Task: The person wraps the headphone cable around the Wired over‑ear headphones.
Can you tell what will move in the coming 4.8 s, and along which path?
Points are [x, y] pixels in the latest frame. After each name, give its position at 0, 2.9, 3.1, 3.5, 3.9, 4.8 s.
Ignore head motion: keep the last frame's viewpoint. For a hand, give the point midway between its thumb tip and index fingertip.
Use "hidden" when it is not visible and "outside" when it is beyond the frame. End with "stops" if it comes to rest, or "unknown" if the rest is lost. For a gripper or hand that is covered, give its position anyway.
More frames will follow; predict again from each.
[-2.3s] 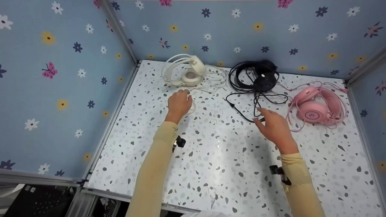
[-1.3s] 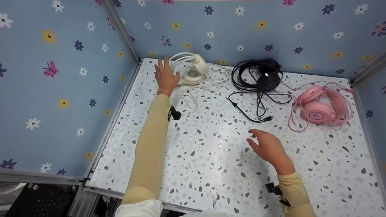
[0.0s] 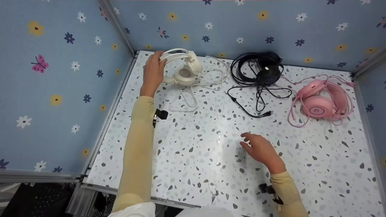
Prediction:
white over-ear headphones with cable: [181, 67] [140, 61] [149, 63] [175, 84] [183, 104] [189, 124]
left hand: [162, 54] [89, 48] [98, 54] [129, 69] [144, 87] [157, 107]

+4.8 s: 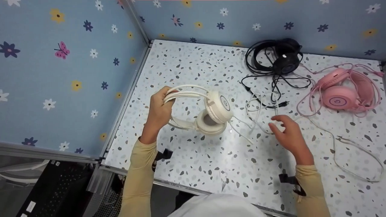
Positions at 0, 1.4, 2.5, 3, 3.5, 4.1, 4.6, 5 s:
white over-ear headphones with cable: [201, 110] [219, 91] [220, 113] [219, 139] [213, 106] [216, 94] [217, 117] [224, 129]
left hand: [170, 92] [178, 96] [193, 104] [186, 115] [177, 99] [182, 95] [189, 105] [194, 110]

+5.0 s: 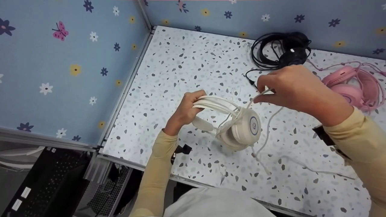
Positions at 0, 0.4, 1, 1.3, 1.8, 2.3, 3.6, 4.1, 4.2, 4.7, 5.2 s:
white over-ear headphones with cable: [230, 122] [222, 117] [224, 116] [233, 122] [237, 83] [242, 72] [254, 124] [251, 120] [249, 113] [242, 86] [237, 85]
left hand: [199, 102] [193, 96] [199, 95] [202, 97] [198, 73] [205, 64] [229, 96] [224, 91] [222, 87] [206, 77] [204, 77]
right hand: [255, 97] [270, 99] [279, 59] [281, 53] [256, 85] [261, 113] [295, 77] [264, 92] [259, 98] [245, 117] [256, 128]

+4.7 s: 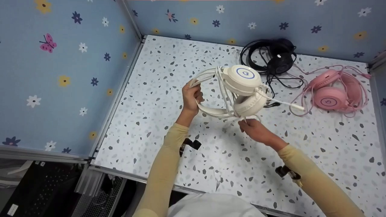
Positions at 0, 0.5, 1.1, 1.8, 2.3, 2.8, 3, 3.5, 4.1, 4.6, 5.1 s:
white over-ear headphones with cable: [232, 92] [226, 91] [230, 103] [240, 124] [227, 124] [228, 113] [227, 109] [228, 106] [228, 105] [218, 83] [207, 68]
left hand: [196, 84] [195, 84] [201, 91] [210, 102] [200, 101] [196, 98] [195, 97] [194, 99] [196, 101] [191, 86] [182, 73]
right hand: [236, 122] [247, 133] [254, 121] [248, 96] [240, 103] [231, 129] [234, 126] [229, 120] [234, 112] [226, 86] [214, 68]

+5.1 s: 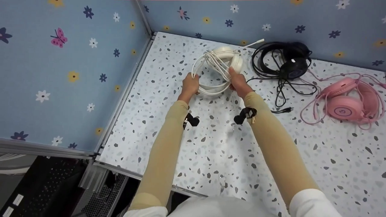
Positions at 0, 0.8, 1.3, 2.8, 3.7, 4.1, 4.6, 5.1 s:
black over-ear headphones with cable: [283, 60] [283, 60] [283, 60] [283, 60] [286, 60] [293, 58] [272, 73] [235, 93]
left hand: [192, 73] [189, 76] [186, 81] [197, 127] [196, 126] [196, 126] [202, 105] [208, 85]
right hand: [225, 70] [224, 71] [235, 76] [279, 62] [288, 66] [295, 66] [281, 83] [246, 102]

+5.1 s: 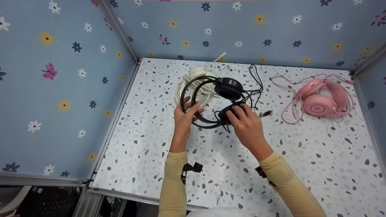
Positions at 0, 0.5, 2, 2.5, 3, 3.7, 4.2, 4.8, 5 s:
black over-ear headphones with cable: [215, 102] [202, 111] [127, 79] [149, 77] [199, 94] [219, 122] [217, 130] [205, 119] [205, 111]
left hand: [191, 98] [175, 107] [81, 84] [107, 79] [155, 85] [185, 111] [183, 122] [169, 118] [166, 112]
right hand: [226, 109] [232, 116] unknown

